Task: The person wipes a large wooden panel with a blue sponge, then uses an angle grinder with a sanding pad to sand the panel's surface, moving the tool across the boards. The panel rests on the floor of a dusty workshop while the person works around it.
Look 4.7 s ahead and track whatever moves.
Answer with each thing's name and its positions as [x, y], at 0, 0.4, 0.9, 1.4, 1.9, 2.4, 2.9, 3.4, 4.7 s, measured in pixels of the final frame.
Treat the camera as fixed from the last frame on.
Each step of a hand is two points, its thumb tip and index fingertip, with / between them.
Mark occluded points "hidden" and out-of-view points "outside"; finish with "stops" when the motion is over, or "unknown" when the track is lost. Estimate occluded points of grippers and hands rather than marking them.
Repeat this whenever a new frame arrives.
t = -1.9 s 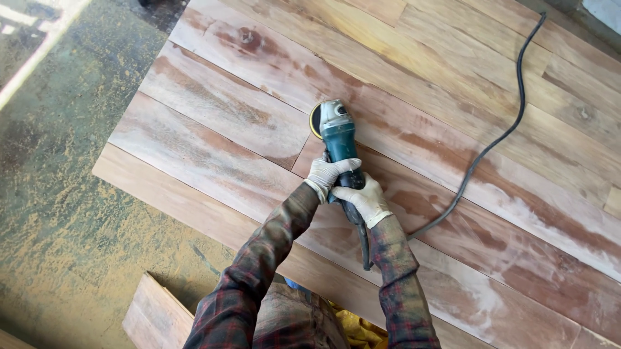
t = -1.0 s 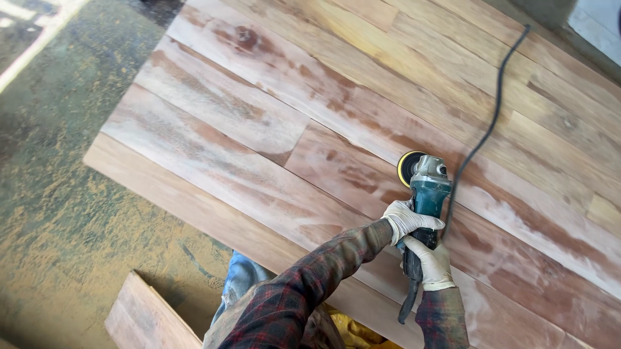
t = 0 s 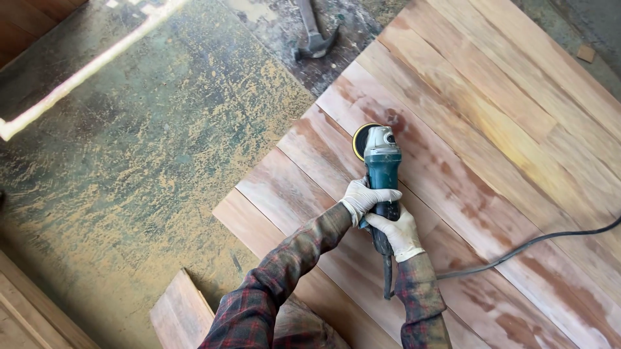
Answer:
teal angle grinder with sanding pad: [382, 170] [347, 146] [411, 226] outside [463, 338] [397, 273] [374, 247] [390, 274] [434, 298]
blue sponge: [363, 223] [336, 200] [395, 285] outside outside [387, 332] [360, 305] [375, 332] outside
left hand: [398, 194]/[389, 188] [363, 165]/[357, 159] [430, 254]/[418, 246] outside outside [419, 303]/[408, 292] [392, 276]/[383, 263] [408, 304]/[398, 291] [455, 330]/[442, 314]
right hand: [368, 215]/[377, 203] [340, 192]/[350, 182] [401, 276]/[405, 261] outside outside [391, 321]/[395, 301] [366, 295]/[374, 277] [381, 323]/[391, 304] outside/[432, 326]

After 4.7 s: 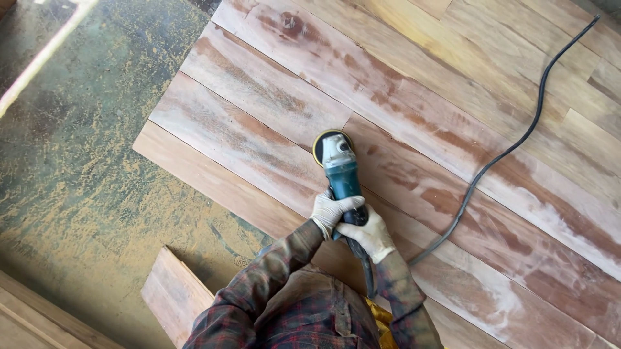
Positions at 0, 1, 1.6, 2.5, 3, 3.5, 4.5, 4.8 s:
teal angle grinder with sanding pad: [343, 178] [493, 289] [467, 259] [395, 210] [352, 183] [470, 273] [420, 237] [368, 201]
blue sponge: [336, 235] outside [465, 317] [397, 266] [356, 238] [464, 330] [424, 293] [372, 256]
left hand: [360, 200]/[354, 193] [529, 320]/[509, 308] [497, 286]/[481, 275] [418, 230]/[406, 221] [374, 201]/[365, 194] [498, 298]/[480, 287] [448, 258]/[434, 251] [391, 219]/[382, 213]
right hand: [340, 227]/[351, 210] [486, 332]/[487, 315] [465, 303]/[464, 281] [398, 257]/[400, 234] [359, 232]/[365, 211] [460, 317]/[463, 300] [426, 282]/[426, 262] [376, 248]/[380, 227]

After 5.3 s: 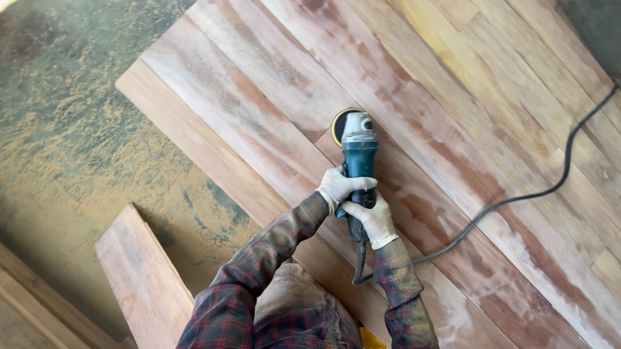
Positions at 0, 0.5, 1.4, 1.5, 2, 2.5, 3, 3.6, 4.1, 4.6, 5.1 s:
teal angle grinder with sanding pad: [359, 158] [469, 246] [388, 134] [380, 125] [460, 225] [435, 202] [491, 265] [456, 202] [409, 123] [468, 224] [468, 238]
blue sponge: [340, 211] [427, 284] [365, 187] [359, 179] [424, 267] [406, 251] [460, 310] [428, 249] [385, 176] [437, 270] [439, 284]
left hand: [373, 182]/[365, 175] [478, 276]/[461, 264] [403, 160]/[393, 155] [397, 150]/[387, 145] [472, 254]/[455, 245] [452, 234]/[437, 225] [511, 299]/[491, 285] [473, 230]/[455, 223] [424, 149]/[411, 144] [484, 253]/[466, 241] [487, 270]/[468, 259]
right hand: [345, 206]/[353, 193] [435, 276]/[433, 272] [373, 178]/[377, 168] [368, 171]/[373, 163] [428, 261]/[429, 255] [419, 247]/[421, 235] [461, 301]/[463, 294] [433, 242]/[434, 232] [394, 170]/[397, 161] [440, 262]/[443, 253] [440, 275]/[442, 266]

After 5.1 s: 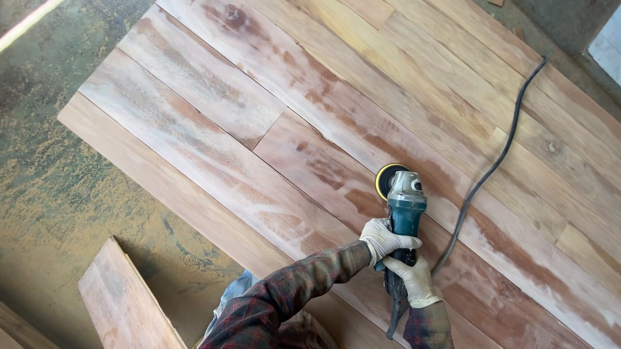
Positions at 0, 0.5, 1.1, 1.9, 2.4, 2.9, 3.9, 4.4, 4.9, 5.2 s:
teal angle grinder with sanding pad: [405, 216] [311, 140] [314, 150] [404, 286] [374, 254] [313, 212] [343, 240] [399, 296] [387, 291] [364, 268]
blue sponge: [379, 266] [296, 193] [297, 203] outside [370, 316] [308, 268] [329, 296] outside outside [354, 326]
left hand: [418, 242]/[406, 236] [324, 160]/[319, 160] [326, 172]/[322, 170] [425, 315]/[414, 303] [394, 281]/[386, 272] [329, 232]/[324, 226] [356, 262]/[350, 257] [416, 324]/[404, 318] [405, 318]/[396, 310] [380, 295]/[373, 288]
right hand: [386, 258]/[391, 250] [300, 185]/[308, 176] [301, 196]/[309, 187] [409, 332]/[410, 311] [381, 298]/[384, 277] [319, 258]/[326, 236] [344, 287]/[349, 270] [402, 340]/[405, 322] [393, 338]/[394, 315] [364, 316]/[371, 287]

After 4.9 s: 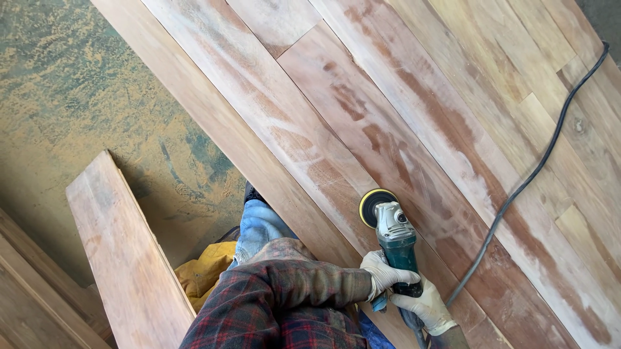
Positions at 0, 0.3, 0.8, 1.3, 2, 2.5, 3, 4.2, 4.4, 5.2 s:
teal angle grinder with sanding pad: [399, 252] [382, 224] [338, 165] [320, 142] [346, 170] [408, 239] [417, 245] [430, 266] [421, 255] [335, 125]
blue sponge: [379, 302] [362, 275] [318, 216] [299, 191] [322, 217] [388, 286] [395, 292] [411, 312] [405, 303] [320, 176]
left hand: [418, 276]/[407, 270] [397, 250]/[388, 243] [353, 186]/[346, 183] [335, 163]/[331, 161] [359, 192]/[352, 190] [430, 266]/[416, 262] [435, 273]/[421, 266] [454, 293]/[438, 284] [446, 283]/[429, 276] [352, 144]/[347, 142]
right hand: [394, 297]/[398, 278] [371, 270]/[383, 245] [328, 214]/[341, 192] [310, 191]/[329, 166] [334, 218]/[357, 189] [390, 283]/[407, 258] [399, 290]/[417, 261] [406, 307]/[418, 286] [398, 297]/[410, 276] [330, 173]/[344, 148]

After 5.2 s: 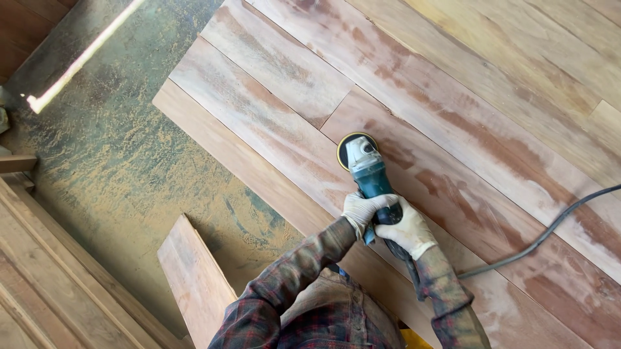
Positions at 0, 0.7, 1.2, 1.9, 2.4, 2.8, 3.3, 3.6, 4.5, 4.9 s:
teal angle grinder with sanding pad: [372, 180] [350, 169] [476, 276] outside outside outside [606, 348] [592, 332] outside outside
blue sponge: [369, 236] [338, 223] [465, 337] outside outside outside outside outside outside outside
left hand: [394, 198]/[388, 195] [364, 190]/[357, 177] [494, 301]/[481, 288] outside outside outside outside outside outside/[597, 343] outside
right hand: [378, 229]/[387, 198] [360, 226]/[372, 198] [489, 341]/[497, 295] outside outside outside outside outside/[589, 342] outside outside

